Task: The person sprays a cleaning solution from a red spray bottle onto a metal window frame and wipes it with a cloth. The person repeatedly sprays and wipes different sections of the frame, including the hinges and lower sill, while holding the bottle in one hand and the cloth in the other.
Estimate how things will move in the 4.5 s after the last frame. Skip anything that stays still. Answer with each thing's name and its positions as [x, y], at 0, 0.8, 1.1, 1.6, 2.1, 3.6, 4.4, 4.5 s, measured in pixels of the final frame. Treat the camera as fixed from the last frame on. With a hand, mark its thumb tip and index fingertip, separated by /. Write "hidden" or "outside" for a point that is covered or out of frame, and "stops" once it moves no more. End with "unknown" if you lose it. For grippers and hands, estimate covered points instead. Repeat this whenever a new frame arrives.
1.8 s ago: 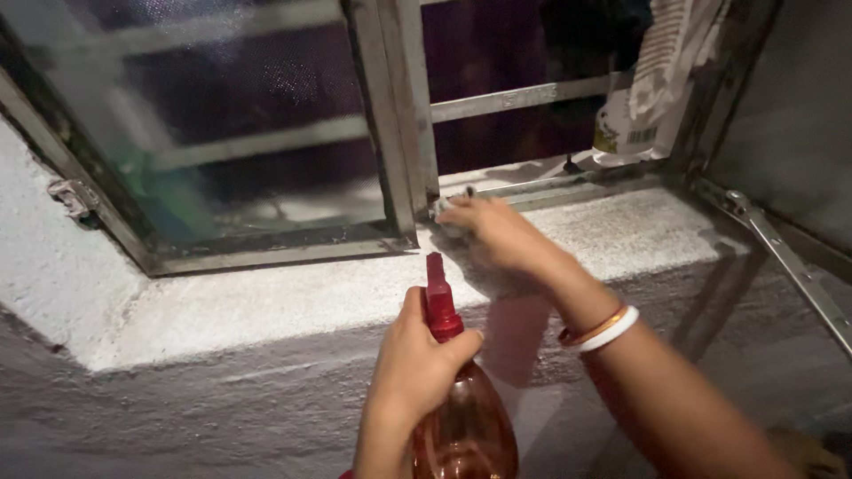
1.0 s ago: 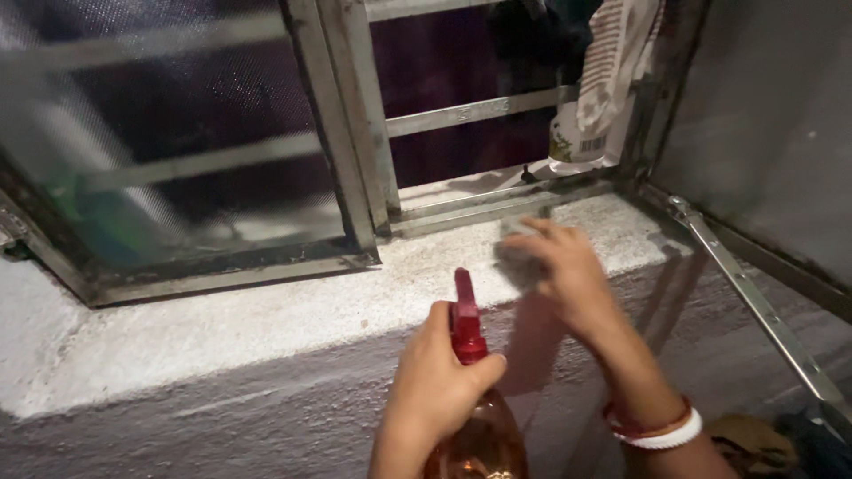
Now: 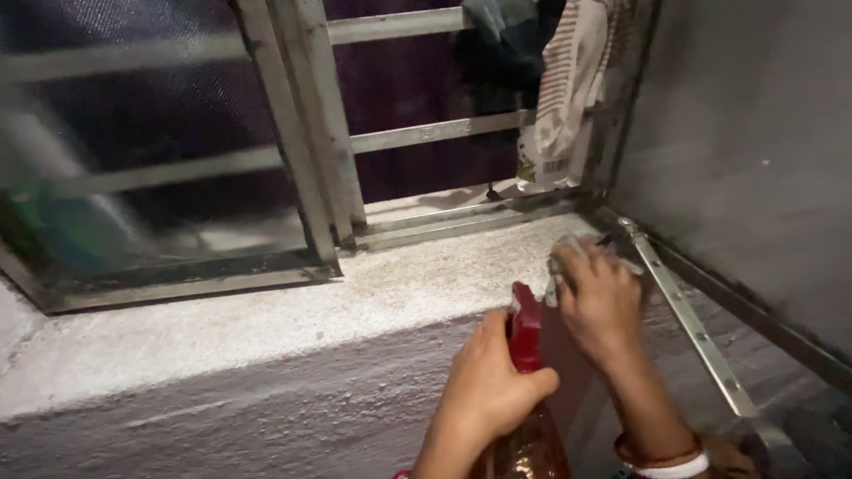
red spray bottle: [527, 406] [458, 408] [384, 407] [225, 443] [194, 454] hidden outside outside
grey wiping cloth: [572, 259] [492, 267] [477, 272] [349, 245] [307, 271] outside [239, 330] [320, 264]
metal-framed frosted window pane: [146, 153] [146, 153] [146, 153] [146, 153] [134, 161] outside outside outside
left hand: [549, 374]/[511, 331] [475, 382]/[437, 354] [408, 399]/[376, 367] [254, 428]/[231, 380] [220, 454]/[205, 398] outside outside/[236, 469] outside/[240, 455]
right hand: [565, 280]/[559, 241] [518, 304]/[490, 262] [473, 295]/[459, 264] [354, 254]/[340, 233] [293, 258]/[301, 234] outside [256, 324]/[222, 285] [321, 273]/[313, 241]

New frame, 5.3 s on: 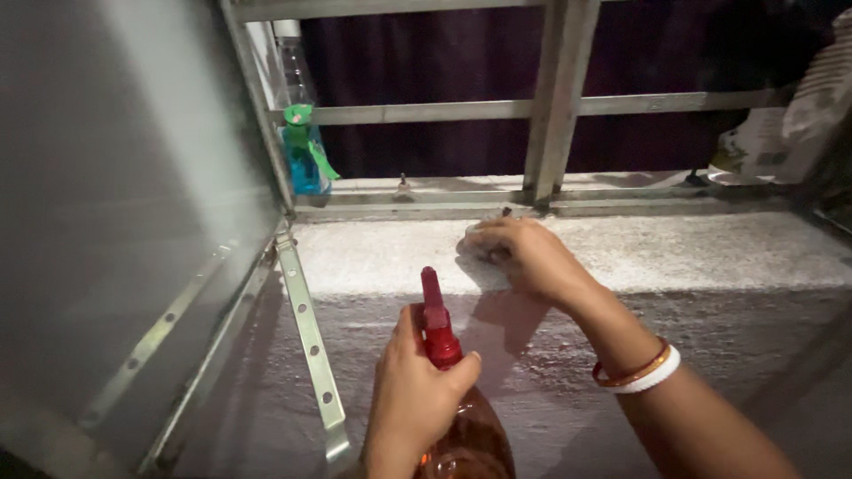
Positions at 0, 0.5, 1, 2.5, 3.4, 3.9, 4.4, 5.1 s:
red spray bottle: [455, 399] [398, 408] [367, 411] [371, 379] [443, 360] [459, 327] [471, 317] [472, 323]
grey wiping cloth: [493, 239] [463, 238] [412, 242] [364, 182] [424, 183] [441, 182] [463, 181] [537, 186]
left hand: [475, 354]/[436, 332] [417, 370]/[384, 342] [385, 375]/[358, 334] [392, 366]/[358, 314] [463, 313]/[436, 285] [479, 276]/[455, 244] [490, 264]/[464, 227] [492, 275]/[465, 249]
right hand: [493, 258]/[468, 240] [476, 262]/[443, 226] [423, 272]/[398, 239] [390, 218]/[348, 198] [444, 234]/[411, 207] [452, 234]/[426, 205] [457, 225]/[445, 206] [539, 216]/[521, 200]

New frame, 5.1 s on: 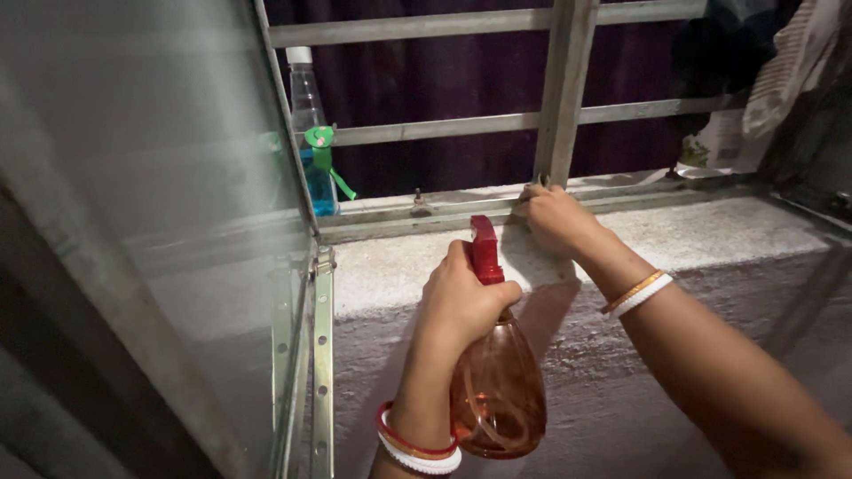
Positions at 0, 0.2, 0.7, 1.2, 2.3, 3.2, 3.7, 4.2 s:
red spray bottle: [495, 339] [504, 339] [508, 345] [511, 347] [479, 373] [437, 368] [418, 390] [394, 401]
grey wiping cloth: [530, 200] [493, 195] [498, 200] [529, 208] [474, 197] [421, 214] [355, 221] [323, 229]
left hand: [511, 289]/[478, 267] [522, 286]/[485, 252] [524, 292]/[491, 262] [530, 295]/[498, 273] [496, 318]/[463, 291] [448, 312]/[418, 292] [430, 331]/[396, 301] [409, 355]/[373, 322]
right hand: [535, 228]/[516, 214] [505, 236]/[482, 219] [505, 242]/[488, 227] [539, 236]/[512, 215] [482, 241]/[459, 216] [433, 239]/[417, 221] [366, 237]/[346, 232] [344, 237]/[305, 223]

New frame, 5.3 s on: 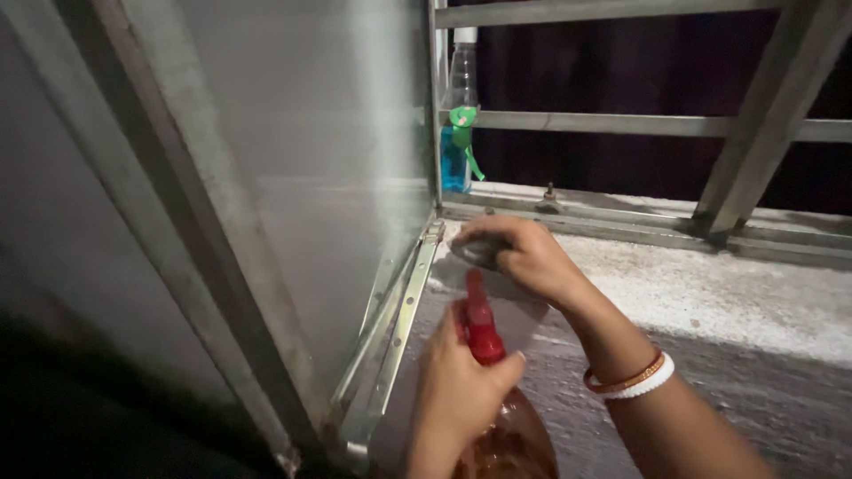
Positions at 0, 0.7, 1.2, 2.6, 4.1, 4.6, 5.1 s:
red spray bottle: [498, 402] [475, 413] [458, 434] [377, 475] outside outside outside
grey wiping cloth: [479, 247] [465, 225] [440, 239] [359, 333] [379, 298] [357, 348] [362, 358]
left hand: [517, 352]/[478, 309] [488, 358]/[430, 315] [472, 377]/[413, 336] [408, 454]/[352, 376] outside/[325, 412] outside/[319, 412] outside/[323, 421]
right hand: [505, 262]/[458, 237] [482, 245]/[463, 211] [454, 260]/[429, 225] [405, 377]/[348, 355] [402, 339]/[364, 302] [399, 384]/[345, 346] [399, 393]/[354, 357]

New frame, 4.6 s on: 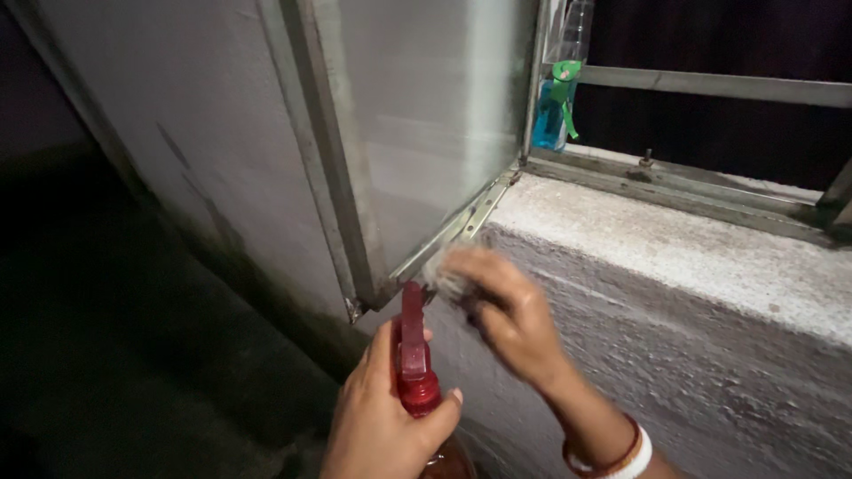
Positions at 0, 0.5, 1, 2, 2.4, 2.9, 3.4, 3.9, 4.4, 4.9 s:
red spray bottle: [422, 402] [422, 403] [396, 417] [381, 421] [366, 426] [375, 429] [436, 414] [480, 401] [601, 365] [629, 341]
grey wiping cloth: [453, 270] [455, 280] [457, 256] [412, 284] [402, 297] [448, 278] [473, 248] [488, 261] [617, 212] [627, 189]
left hand: [455, 396]/[416, 315] [452, 397]/[417, 323] [429, 414]/[389, 334] [417, 410]/[374, 346] [399, 415]/[352, 343] [411, 416]/[368, 351] [466, 413]/[430, 336] [511, 398]/[473, 318] [642, 313]/[603, 260] [662, 293]/[617, 257]
right hand: [485, 310]/[444, 265] [483, 319]/[449, 277] [476, 296]/[452, 251] [453, 344]/[406, 303] [417, 355]/[369, 327] [471, 299]/[443, 286] [512, 288]/[473, 244] [525, 292]/[490, 258] [626, 230]/[600, 202] [627, 205]/[606, 189]

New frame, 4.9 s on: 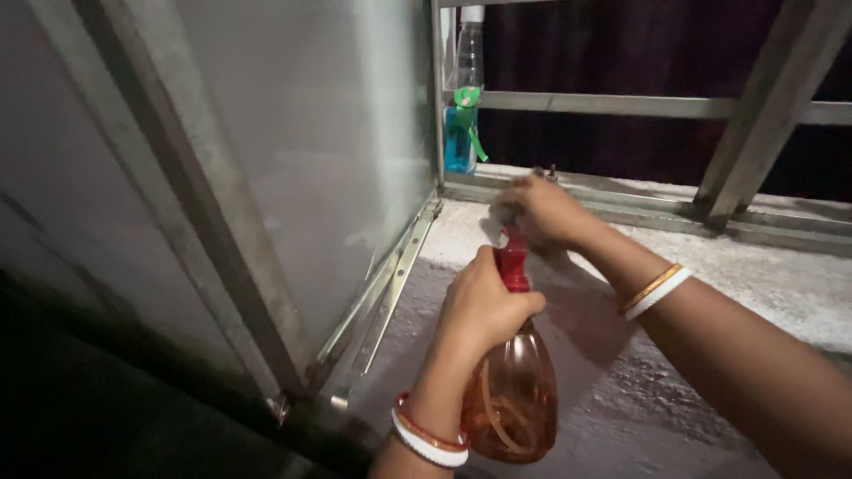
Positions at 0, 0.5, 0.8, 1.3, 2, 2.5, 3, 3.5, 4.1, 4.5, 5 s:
red spray bottle: [513, 349] [489, 347] [466, 346] [461, 352] [457, 364] [461, 361] [463, 369] [464, 371] [457, 372] [447, 382] [447, 383]
grey wiping cloth: [511, 206] [474, 212] [467, 188] [457, 210] [464, 223] [474, 239] [498, 243] [529, 246] [478, 232] [454, 234] [480, 239]
left hand: [533, 301]/[499, 271] [503, 294]/[467, 269] [476, 296]/[440, 274] [470, 303]/[432, 268] [478, 326]/[450, 283] [485, 325]/[463, 280] [488, 342]/[464, 300] [495, 341]/[473, 297] [484, 344]/[462, 291] [474, 356]/[451, 303] [476, 356]/[456, 302]
right hand: [512, 221]/[494, 208] [492, 216]/[462, 206] [483, 197]/[461, 181] [466, 218]/[453, 202] [471, 236]/[451, 216] [477, 262]/[466, 242] [504, 258]/[497, 230] [522, 258]/[514, 230] [477, 255]/[467, 232] [464, 274]/[447, 243] [476, 287]/[468, 256]

